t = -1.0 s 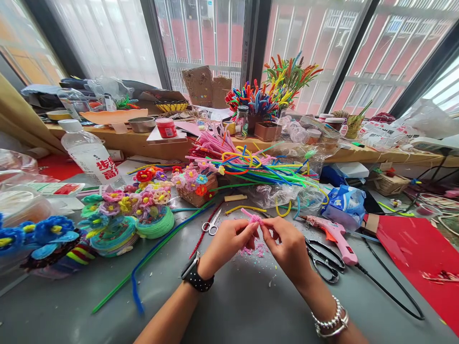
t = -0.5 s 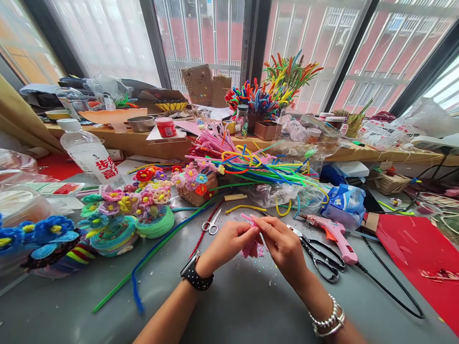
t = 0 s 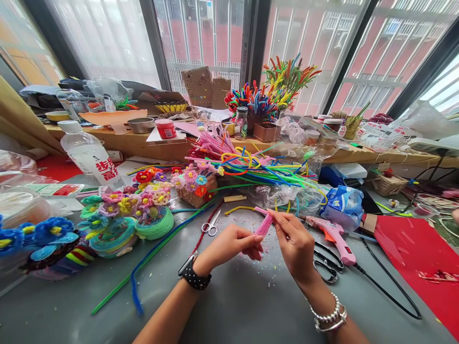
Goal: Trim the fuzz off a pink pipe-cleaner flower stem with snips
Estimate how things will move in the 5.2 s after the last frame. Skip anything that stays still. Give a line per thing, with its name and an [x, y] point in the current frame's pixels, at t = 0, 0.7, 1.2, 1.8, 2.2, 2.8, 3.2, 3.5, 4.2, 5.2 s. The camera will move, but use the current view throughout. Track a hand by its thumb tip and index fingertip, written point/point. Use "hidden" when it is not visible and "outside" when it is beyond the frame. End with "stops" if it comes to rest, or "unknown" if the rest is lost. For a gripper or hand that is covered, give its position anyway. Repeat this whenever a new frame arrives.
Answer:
pink pipe-cleaner flower with stem: [263, 227] [250, 235] [250, 222] [252, 221] [251, 221] [248, 223] [256, 235] [254, 231] [266, 234] [254, 238]
left hand: [263, 236]/[262, 257] [262, 222]/[263, 243] [257, 221]/[252, 238] [256, 222]/[254, 237] [257, 223]/[254, 237] [256, 229]/[251, 247] [258, 238]/[253, 249] [258, 235]/[254, 238] [257, 236]/[257, 242] [256, 231]/[245, 246]
right hand: [277, 221]/[268, 209] [263, 231]/[255, 221] [263, 229]/[258, 226] [263, 229]/[259, 227] [263, 231]/[256, 226] [260, 239]/[247, 222] [261, 236]/[250, 227] [261, 232]/[254, 230] [273, 215]/[265, 233] [252, 242]/[255, 245]

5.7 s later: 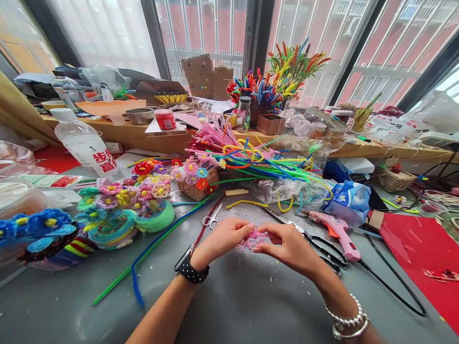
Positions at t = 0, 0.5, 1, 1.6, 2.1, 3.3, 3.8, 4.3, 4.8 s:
pink pipe-cleaner flower with stem: [254, 237] [248, 225] [244, 214] [242, 214] [241, 214] [244, 211] [242, 209] [243, 207] [262, 222]
left hand: [256, 226]/[244, 242] [255, 225]/[245, 231] [259, 227]/[254, 234] [257, 220]/[248, 228] [257, 220]/[246, 227] [260, 218]/[253, 228] [260, 217]/[253, 223] [257, 216]/[253, 223] [270, 234]/[263, 254]
right hand: [254, 245]/[254, 241] [259, 229]/[254, 233] [251, 237]/[249, 249] [252, 234]/[245, 231] [253, 234]/[247, 232] [247, 231]/[243, 236] [250, 231]/[243, 234] [247, 229]/[245, 240] [261, 218]/[255, 231]

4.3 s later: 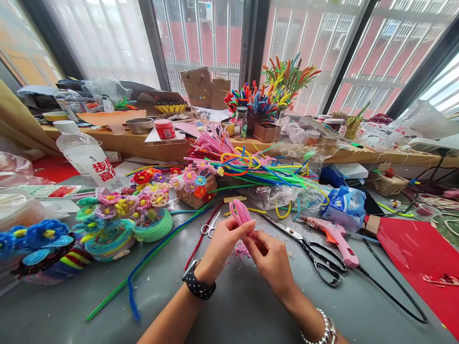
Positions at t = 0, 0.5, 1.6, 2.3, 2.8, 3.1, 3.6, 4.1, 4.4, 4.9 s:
pink pipe-cleaner flower with stem: [241, 214] [260, 229] [251, 220] [256, 233] [261, 228] [264, 227] [265, 221] [247, 204] stops
large black-handled scissors: [307, 246] [307, 246] [307, 246] [307, 246] [307, 246] [307, 246] [307, 246] [307, 246] [309, 249] [320, 257]
left hand: [255, 222]/[251, 230] [268, 241]/[262, 261] [245, 211]/[258, 208] [265, 236]/[259, 254] [266, 234]/[265, 246] [262, 229]/[265, 244] [257, 225]/[258, 225] [238, 212]/[237, 210] stops
right hand: [246, 236]/[244, 247] [259, 225]/[253, 237] [250, 232]/[245, 226] [263, 221]/[257, 221] [271, 218]/[271, 217] [273, 218]/[272, 215] [280, 215]/[280, 213] [289, 231]/[287, 224] [329, 267]/[319, 255] [325, 268]/[331, 268]

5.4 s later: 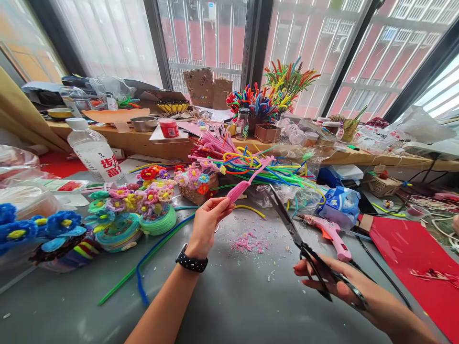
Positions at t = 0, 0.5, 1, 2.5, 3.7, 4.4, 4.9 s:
pink pipe-cleaner flower with stem: [239, 191] [244, 195] [249, 202] [259, 208] [261, 212] stops
large black-handled scissors: [303, 247] [271, 249] [262, 239] [268, 244] stops
left hand: [231, 201]/[229, 200] [235, 202]/[233, 204] [240, 206]/[237, 210] [247, 208]/[242, 215] [248, 213]/[243, 227] [249, 214]/[243, 228] [250, 215]/[247, 230]
right hand: [341, 284]/[302, 265] [295, 280]/[271, 270] [277, 268]/[260, 266] [269, 276]/[267, 275] [277, 277]/[265, 277] [271, 284]/[266, 281] [274, 285]/[266, 277]

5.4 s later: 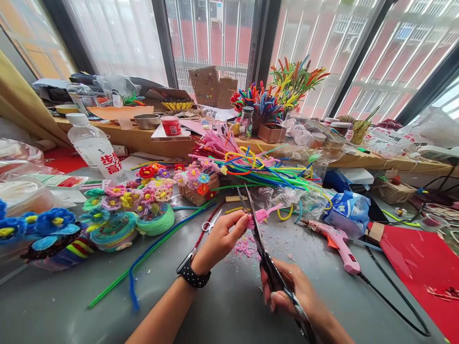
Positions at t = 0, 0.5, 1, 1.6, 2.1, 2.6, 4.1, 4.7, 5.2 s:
pink pipe-cleaner flower with stem: [260, 216] [261, 218] [256, 213] [256, 213] [258, 216] [243, 225] stops
large black-handled scissors: [264, 255] [264, 251] [265, 253] [265, 255] [264, 255] [276, 245] [309, 270] stops
small pink pipe-cleaner offcut: hidden hidden hidden hidden hidden hidden [250, 230] [296, 212] [363, 202]
left hand: [249, 218]/[244, 234] [248, 218]/[243, 234] [244, 213]/[239, 229] [243, 213]/[237, 227] [246, 218]/[240, 232] [238, 209]/[236, 222] [251, 225]/[252, 224] [241, 212]/[243, 215] [240, 209]/[241, 215]
right hand: [274, 297]/[265, 287] [302, 302]/[267, 288] [300, 303]/[270, 291] [272, 289]/[270, 289] [275, 289]/[268, 288] [271, 264]/[275, 272] [255, 231]/[250, 229] [304, 216]/[301, 211] [366, 202]/[363, 203]

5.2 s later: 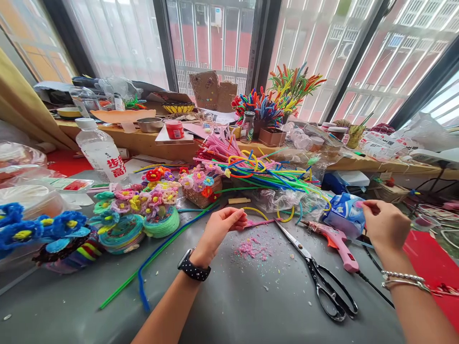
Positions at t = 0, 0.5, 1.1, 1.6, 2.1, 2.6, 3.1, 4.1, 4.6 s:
pink pipe-cleaner flower with stem: [250, 225] [245, 224] [246, 214] [246, 214] [240, 208] [245, 210] [246, 213] [265, 210] [297, 205]
large black-handled scissors: [312, 263] [312, 263] [289, 235] [290, 237] [297, 233] [293, 234] [324, 268] stops
left hand: [245, 210]/[246, 217] [239, 229]/[241, 222] [236, 215]/[241, 216] [236, 215]/[240, 216] [226, 210]/[232, 211] [232, 212]/[237, 214] [235, 214]/[240, 216] [263, 235]/[261, 248] [258, 238]/[256, 248]
right hand: [363, 203]/[360, 204] [308, 211]/[303, 208] [278, 229]/[278, 224] [290, 240]/[293, 242] [298, 235]/[300, 239] [289, 229]/[289, 229] [274, 214]/[270, 215] [262, 225]/[257, 229] [286, 212]/[282, 213]

